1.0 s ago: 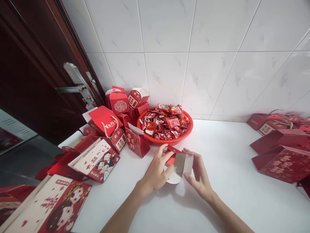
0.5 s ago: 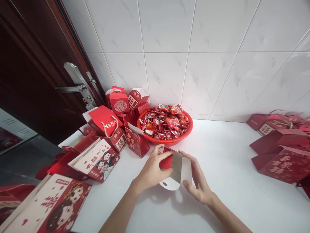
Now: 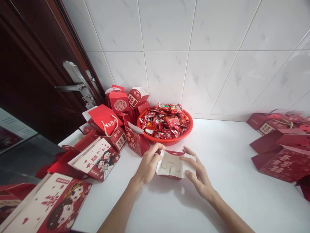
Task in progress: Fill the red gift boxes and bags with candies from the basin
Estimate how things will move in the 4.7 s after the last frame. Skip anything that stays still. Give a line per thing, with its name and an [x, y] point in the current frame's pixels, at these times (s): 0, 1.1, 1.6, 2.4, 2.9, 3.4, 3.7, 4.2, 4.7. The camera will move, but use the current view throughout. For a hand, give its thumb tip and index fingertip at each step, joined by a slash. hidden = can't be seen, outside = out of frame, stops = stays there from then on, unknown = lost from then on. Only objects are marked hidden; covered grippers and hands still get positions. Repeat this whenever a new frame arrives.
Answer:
handful of red wrapped candies: hidden hidden hidden hidden [166, 127] [176, 133] [196, 127] [196, 129] [191, 132]
left hand: [160, 156]/[166, 153] [163, 160]/[165, 146] [161, 160]/[165, 148] [159, 128]/[162, 124] [168, 123]/[168, 124] [174, 129]/[175, 131] [157, 123]/[161, 119] [164, 121]/[165, 120] [159, 126]/[164, 123]
right hand: [185, 170]/[179, 159] [183, 162]/[179, 149] [183, 166]/[179, 152] [195, 166]/[192, 149] [194, 145]/[192, 138] [184, 133]/[187, 135] [195, 125]/[197, 127] [195, 124]/[191, 126] [191, 125]/[188, 126]

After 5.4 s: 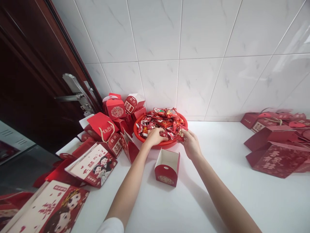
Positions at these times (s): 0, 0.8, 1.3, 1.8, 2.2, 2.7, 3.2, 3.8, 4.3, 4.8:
handful of red wrapped candies: [181, 135] [185, 133] [185, 133] [182, 132] [172, 128] [171, 127] [171, 128] [183, 123] stops
left hand: [168, 138]/[164, 137] [168, 135]/[166, 132] [168, 127]/[165, 133] [165, 124]/[165, 126] [163, 123]/[164, 123] [168, 126]/[167, 124] [168, 126]/[166, 123] [162, 131]/[164, 125] [165, 129]/[166, 127] [161, 128]/[161, 129]
right hand: [180, 128]/[179, 131] [184, 127]/[183, 128] [184, 127]/[182, 128] [182, 126]/[180, 127] [169, 125]/[168, 124] [173, 123]/[170, 121] [173, 122]/[171, 122] [187, 116]/[186, 119] stops

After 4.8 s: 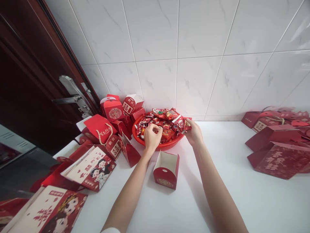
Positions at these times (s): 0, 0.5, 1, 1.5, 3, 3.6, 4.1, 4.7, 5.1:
handful of red wrapped candies: [182, 124] [180, 122] [179, 121] [172, 126] [182, 122] [181, 123] [182, 123] [184, 122] [182, 124]
left hand: [160, 129]/[159, 131] [161, 128]/[159, 123] [160, 131]/[158, 121] [166, 128]/[162, 125] [150, 124]/[151, 125] [166, 142]/[172, 144] unknown
right hand: [184, 118]/[183, 119] [181, 121]/[181, 120] [177, 123]/[177, 120] [169, 125]/[170, 123] [178, 120]/[180, 120] [177, 121]/[179, 121] [178, 121]/[179, 120] [176, 123]/[176, 122] [174, 128]/[172, 124]

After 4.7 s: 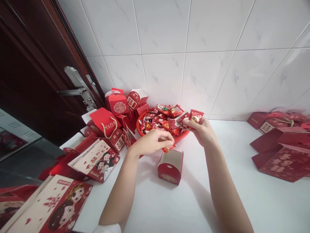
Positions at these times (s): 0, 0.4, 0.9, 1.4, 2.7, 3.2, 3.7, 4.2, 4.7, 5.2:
handful of red wrapped candies: [191, 119] [189, 121] [192, 122] [185, 128] [173, 144] [171, 161] [172, 168] [172, 168] hidden hidden
left hand: [175, 143]/[173, 145] [171, 132]/[171, 128] [169, 158]/[172, 155] [173, 136]/[173, 138] unknown
right hand: [183, 120]/[183, 118] [182, 124]/[179, 120] [183, 126]/[180, 121] [176, 135]/[175, 131] [168, 150]/[171, 147] [173, 160]/[163, 161] [180, 152]/[174, 148] [185, 164]/[180, 154] [181, 159]/[178, 153] [184, 158]/[179, 153]

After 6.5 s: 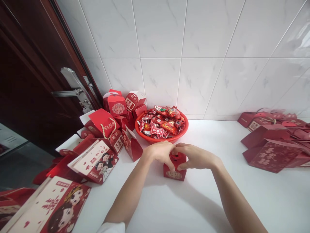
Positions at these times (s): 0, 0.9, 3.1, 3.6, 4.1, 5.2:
red floral gift bag with gold characters: [132, 144] [132, 144] [132, 144] [132, 144] [148, 153] [181, 151]
left hand: [174, 174]/[172, 159] [182, 169]/[173, 157] [128, 126]/[128, 121] [123, 130]/[123, 124] [144, 136]/[144, 138] unknown
right hand: [178, 169]/[174, 160] [185, 165]/[179, 156] unknown

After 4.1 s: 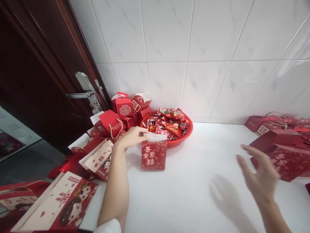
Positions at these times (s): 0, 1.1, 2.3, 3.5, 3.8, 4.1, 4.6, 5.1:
red floral gift bag with gold characters: [154, 153] [185, 153] stops
bunch of red and gold wrapped candies: hidden hidden [173, 122] [182, 119] [183, 120] [184, 120] [182, 121] [181, 124]
right hand: [240, 153]/[244, 147] [190, 166]/[200, 146] [197, 135]/[193, 134] [185, 116]/[184, 118] [184, 118]/[182, 118] [185, 117]/[183, 117] [182, 118]/[180, 117] [179, 120]/[178, 118]

